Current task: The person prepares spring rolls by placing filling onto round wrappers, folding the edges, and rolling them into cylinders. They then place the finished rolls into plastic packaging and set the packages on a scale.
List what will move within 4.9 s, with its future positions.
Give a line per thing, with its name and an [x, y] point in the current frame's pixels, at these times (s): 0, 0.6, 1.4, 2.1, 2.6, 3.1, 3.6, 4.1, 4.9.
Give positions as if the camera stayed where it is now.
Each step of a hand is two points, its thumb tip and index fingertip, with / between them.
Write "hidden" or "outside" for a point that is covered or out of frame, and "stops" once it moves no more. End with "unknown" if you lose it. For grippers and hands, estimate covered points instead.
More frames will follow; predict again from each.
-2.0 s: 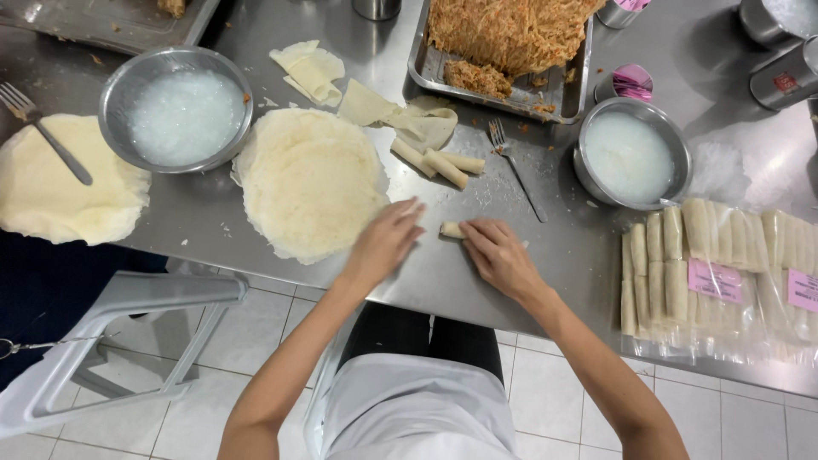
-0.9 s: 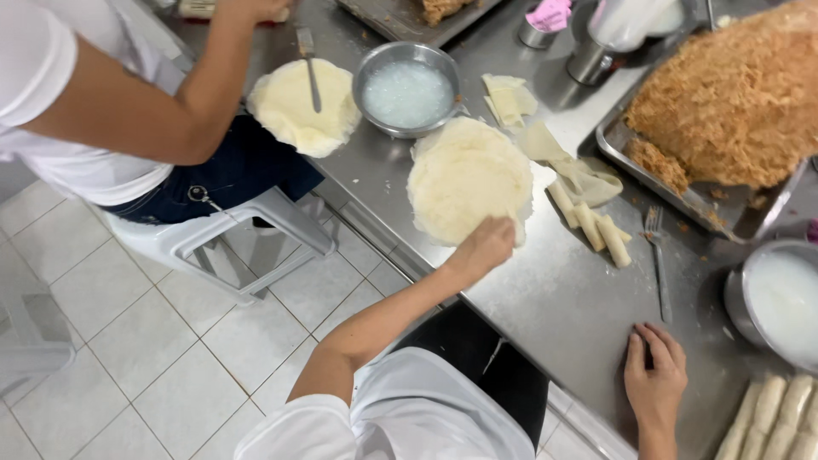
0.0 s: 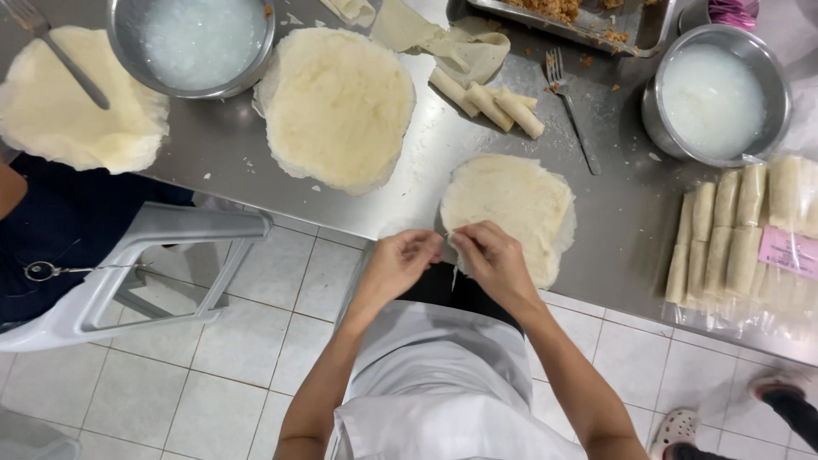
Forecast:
metal fork: [571, 111] [571, 111] [571, 111] [571, 111] [571, 111] [571, 111] [568, 106] [673, 5] [653, 32]
spring roll wrapper: [507, 220] [501, 219] [507, 215] [500, 232] [532, 235] [524, 272] [498, 217] stops
stuck-together round wrappers: [507, 220] [501, 220] [509, 223] [490, 255] [476, 244] [338, 120] stops
left hand: [436, 242]/[437, 236] [440, 246]/[443, 243] [450, 240]/[432, 212] [447, 238]/[476, 205] [453, 198]/[462, 190] [533, 267]/[506, 171] [484, 185]/[479, 155] [463, 208]/[454, 209] [462, 204]/[454, 208]
right hand: [454, 236]/[452, 233] [451, 250]/[447, 239] [504, 225]/[502, 215] [505, 250]/[490, 222] [592, 203]/[575, 202] [553, 233]/[526, 235] [579, 152]/[581, 145] [697, 37]/[680, 3] [686, 38]/[668, 46]

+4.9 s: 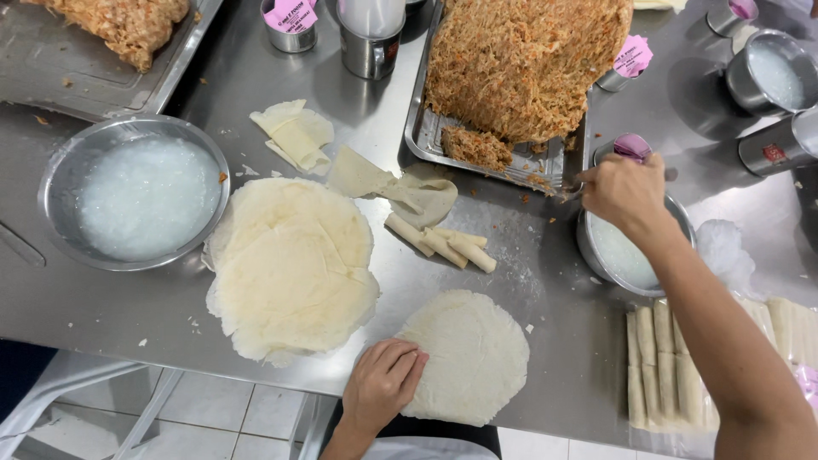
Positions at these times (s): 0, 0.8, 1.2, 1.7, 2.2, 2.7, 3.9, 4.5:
metal fork: [575, 183] [541, 170] [536, 339] [518, 408] [514, 398] [537, 277] stops
portion of orange filling: hidden [501, 161] [495, 321] [454, 396] [455, 395] [477, 385] hidden hidden
left hand: [425, 355]/[417, 357] [423, 354]/[415, 359] [430, 371]/[419, 366] [451, 424]/[435, 346] [425, 411]/[438, 347] [451, 386]/[463, 383] [413, 390]/[401, 369] [476, 409]/[472, 394]
right hand: [603, 189]/[589, 191] [556, 174]/[531, 168] [562, 347]/[539, 327] [543, 418]/[529, 408] [544, 400]/[527, 392] [549, 299]/[547, 282] [482, 412]/[475, 394] [619, 241]/[621, 262]

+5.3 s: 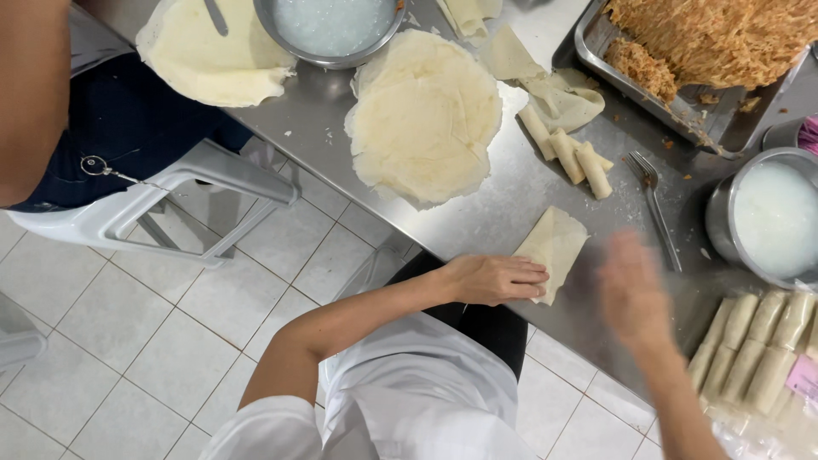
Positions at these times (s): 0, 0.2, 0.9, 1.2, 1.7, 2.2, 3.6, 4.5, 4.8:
spring roll wrapper: [551, 252] [551, 250] [545, 255] [547, 251] [552, 241] [557, 234] [523, 238] [507, 133] [507, 133]
stuck-together round wrappers: [424, 119] [424, 119] [424, 119] [424, 119] [424, 119] [424, 119] [424, 119] [487, 194] [545, 293]
left hand: [530, 293]/[541, 288] [534, 299]/[545, 287] [533, 298]/[543, 290] [517, 280]/[525, 272] [542, 245]/[542, 246] [553, 248]/[550, 241] [520, 253]/[524, 202] [483, 217]/[487, 206] [491, 260]/[510, 249]
right hand: [606, 274]/[612, 243] [578, 259]/[583, 229] [552, 232]/[554, 203] [545, 301]/[545, 285] [562, 260]/[558, 251] [557, 256]/[558, 241] [522, 248]/[530, 222] [507, 263]/[573, 191] [618, 289]/[624, 281]

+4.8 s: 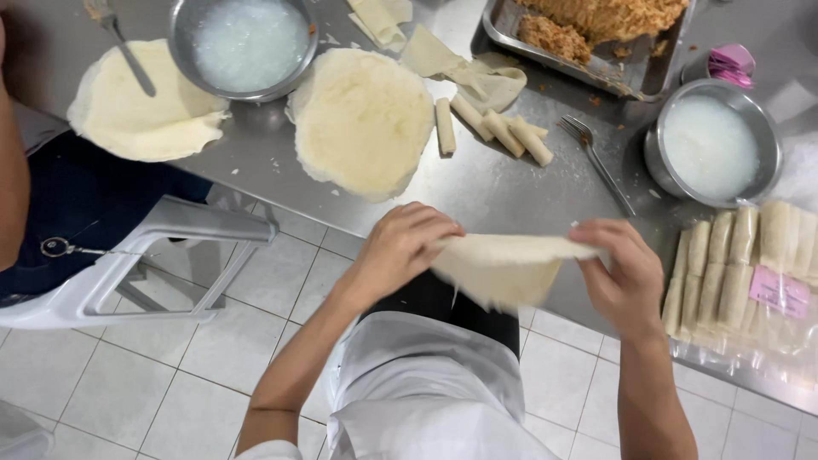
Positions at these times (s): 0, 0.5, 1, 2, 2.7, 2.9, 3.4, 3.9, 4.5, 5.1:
stuck-together round wrappers: [505, 266] [505, 234] [507, 236] [513, 235] [511, 234] [513, 233] [516, 234] [519, 234] [515, 238] [514, 258]
left hand: [450, 247]/[463, 233] [428, 234]/[449, 241] [464, 262]/[459, 243] [472, 261]/[471, 241] [475, 259]/[469, 238] [469, 255]/[471, 240] [473, 251]/[472, 235] [472, 251]/[472, 237] [462, 250]/[461, 240] [463, 264]/[473, 235]
right hand: [573, 246]/[575, 238] [495, 273]/[500, 255] [474, 254]/[461, 260] [486, 252]/[471, 257] [494, 250]/[480, 255] [496, 250]/[484, 255] [495, 250]/[483, 247] [492, 249]/[481, 252] [479, 256]/[487, 260] [479, 278]/[485, 251]

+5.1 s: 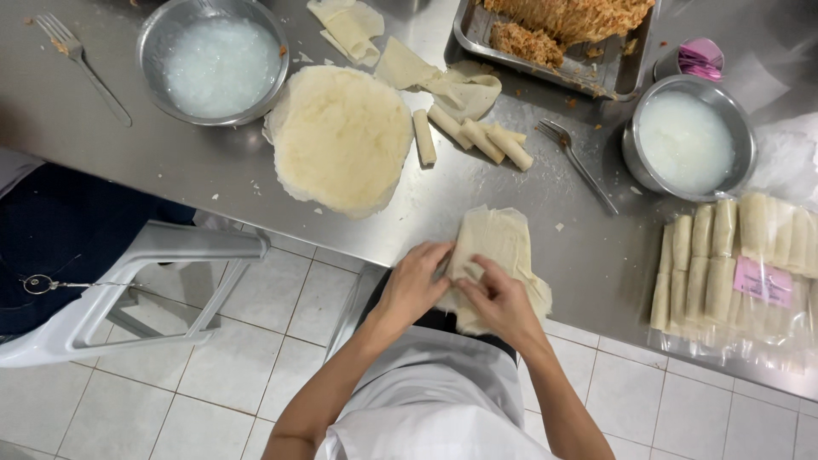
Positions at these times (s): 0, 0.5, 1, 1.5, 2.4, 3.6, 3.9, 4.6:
stuck-together round wrappers: [498, 264] [497, 267] [499, 267] [481, 258] [507, 240] [508, 257] [507, 267] [522, 251]
left hand: [448, 274]/[456, 243] [448, 254]/[456, 236] [463, 249]/[472, 236] [446, 222]/[451, 239] [459, 196]/[461, 195] [485, 242]/[501, 229] [499, 247]/[517, 229] [490, 243]/[495, 230]
right hand: [466, 285]/[470, 258] [461, 269]/[461, 273] [467, 263]/[465, 253] [525, 245]/[506, 245] [579, 240]/[576, 228] [536, 237]/[530, 228] [520, 246]/[522, 228] [608, 207]/[595, 208]

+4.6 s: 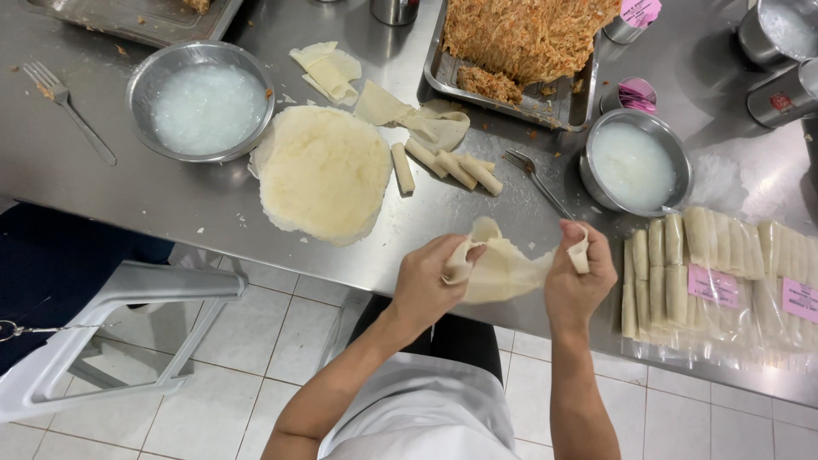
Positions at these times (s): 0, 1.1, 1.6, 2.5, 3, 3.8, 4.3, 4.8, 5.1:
stuck-together round wrappers: [502, 267] [503, 251] [499, 221] [425, 244] [526, 209] [337, 105] stops
torn round wrapper: hidden hidden [373, 216] [327, 182] [317, 178] [341, 218] [470, 263] [449, 311] [463, 277]
left hand: [472, 262]/[477, 250] [478, 257]/[478, 229] [371, 214]/[385, 179] [322, 189]/[312, 151] [374, 244]/[375, 211] [307, 232]/[318, 214] [449, 275]/[453, 268] [465, 265]/[463, 266] [479, 225]/[484, 201]
right hand: [574, 224]/[563, 225] [548, 238]/[547, 228] [631, 219]/[633, 207] [429, 250]/[423, 216] [524, 210]/[518, 202] [385, 216]/[364, 206] [493, 261]/[483, 249] [496, 305]/[491, 288] [524, 249]/[529, 226]

